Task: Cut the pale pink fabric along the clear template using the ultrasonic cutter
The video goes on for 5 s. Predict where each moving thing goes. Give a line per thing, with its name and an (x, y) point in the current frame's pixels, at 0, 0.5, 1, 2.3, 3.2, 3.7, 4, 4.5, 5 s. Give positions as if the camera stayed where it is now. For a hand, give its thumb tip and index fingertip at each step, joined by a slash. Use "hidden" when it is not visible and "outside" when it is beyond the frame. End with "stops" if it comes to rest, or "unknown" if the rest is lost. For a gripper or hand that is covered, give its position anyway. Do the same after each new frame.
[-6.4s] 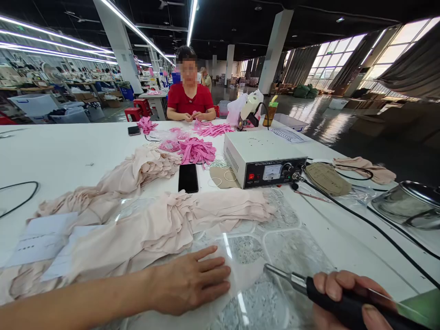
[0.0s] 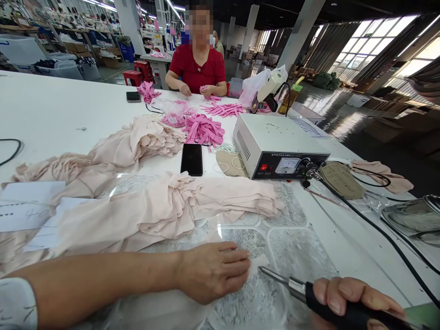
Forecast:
black handheld ultrasonic cutter: (347, 312) hidden hidden outside outside outside outside outside outside
single pale pink fabric piece: (196, 303) (196, 304) (191, 303) (205, 266) (201, 270) (198, 273) (198, 277) (196, 283) (192, 288)
left hand: (239, 286)/(246, 277) (239, 285)/(246, 277) (240, 285)/(246, 277) (236, 280)/(233, 265) (227, 278)/(227, 263) (227, 279)/(228, 264) (230, 280)/(228, 265) (233, 282)/(228, 267) (230, 280)/(229, 271)

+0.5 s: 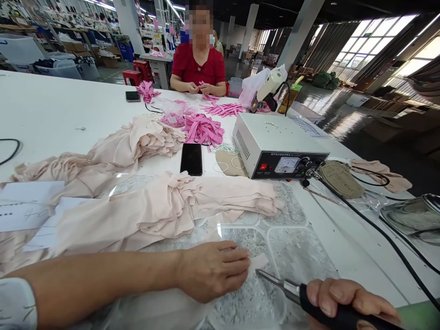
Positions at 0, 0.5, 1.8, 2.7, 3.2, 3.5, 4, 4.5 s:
single pale pink fabric piece: (196, 303) (191, 301) (205, 265) (201, 269) (198, 272) (198, 276) (196, 281) (192, 287)
left hand: (239, 284)/(246, 276) (240, 284)/(246, 276) (236, 279)/(233, 264) (227, 277)/(227, 262) (227, 277)/(228, 263) (230, 279)/(228, 264) (233, 281)/(228, 266) (230, 279)/(229, 270)

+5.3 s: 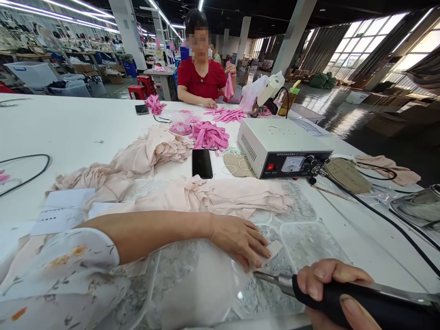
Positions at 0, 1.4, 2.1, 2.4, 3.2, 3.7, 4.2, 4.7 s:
black handheld ultrasonic cutter: (354, 302) (409, 322) (423, 298) (413, 294) (397, 290) (391, 287) (385, 285) (390, 289)
single pale pink fabric piece: (212, 282) (261, 277) (267, 284) (267, 281) (258, 277) (257, 276) (253, 275) (251, 275)
left hand: (248, 274)/(249, 267) (244, 302)/(253, 281) (242, 298)/(251, 281) (240, 295)/(250, 282) (242, 262)/(247, 266) (241, 264)/(247, 268) (242, 265)/(248, 267) (244, 266)/(248, 267)
right hand: (347, 289)/(339, 283) (411, 308)/(403, 297) (382, 275)/(367, 263) (372, 267)/(364, 258) (356, 261)/(348, 254) (350, 258)/(344, 253) (349, 259)/(343, 253) (359, 259)/(357, 260)

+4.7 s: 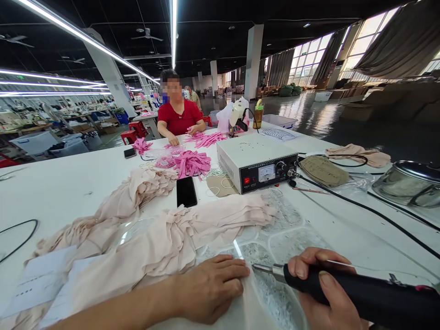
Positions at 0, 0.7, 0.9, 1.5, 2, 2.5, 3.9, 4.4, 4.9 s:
black handheld ultrasonic cutter: (351, 291) (340, 285) (338, 284) (338, 283) (353, 288) (367, 292) (348, 287) stops
single pale pink fabric piece: (242, 310) (242, 309) (242, 309) (243, 309) (244, 312) (249, 317) (250, 328) outside outside
left hand: (234, 300)/(238, 300) (234, 300)/(238, 300) (235, 300)/(239, 300) (235, 302)/(238, 300) (235, 303)/(239, 302) (236, 301)/(244, 302) (243, 317)/(250, 315) (243, 324)/(252, 319) (242, 326)/(256, 318)
right hand: (319, 265)/(322, 266) (308, 262)/(313, 265) (306, 262)/(311, 266) (304, 262)/(308, 264) (317, 262)/(320, 264) (316, 262)/(318, 262) (326, 268)/(323, 262) (320, 264)/(318, 261) (323, 266)/(319, 262)

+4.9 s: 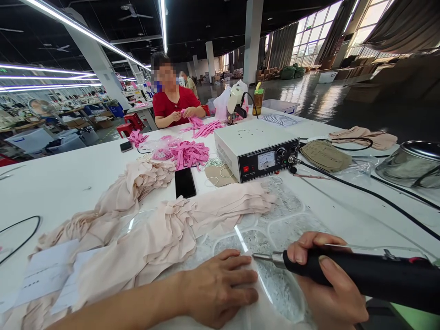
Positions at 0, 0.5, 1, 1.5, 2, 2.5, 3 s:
black handheld ultrasonic cutter: (349, 272) (351, 274) (363, 282) (371, 288) (364, 287) (363, 287) (387, 302)
right hand: (322, 251)/(318, 247) (333, 260)/(325, 256) (331, 264)/(329, 259) (344, 270)/(339, 264) (334, 266)/(330, 261) (326, 267)/(328, 265) (358, 280)/(348, 276)

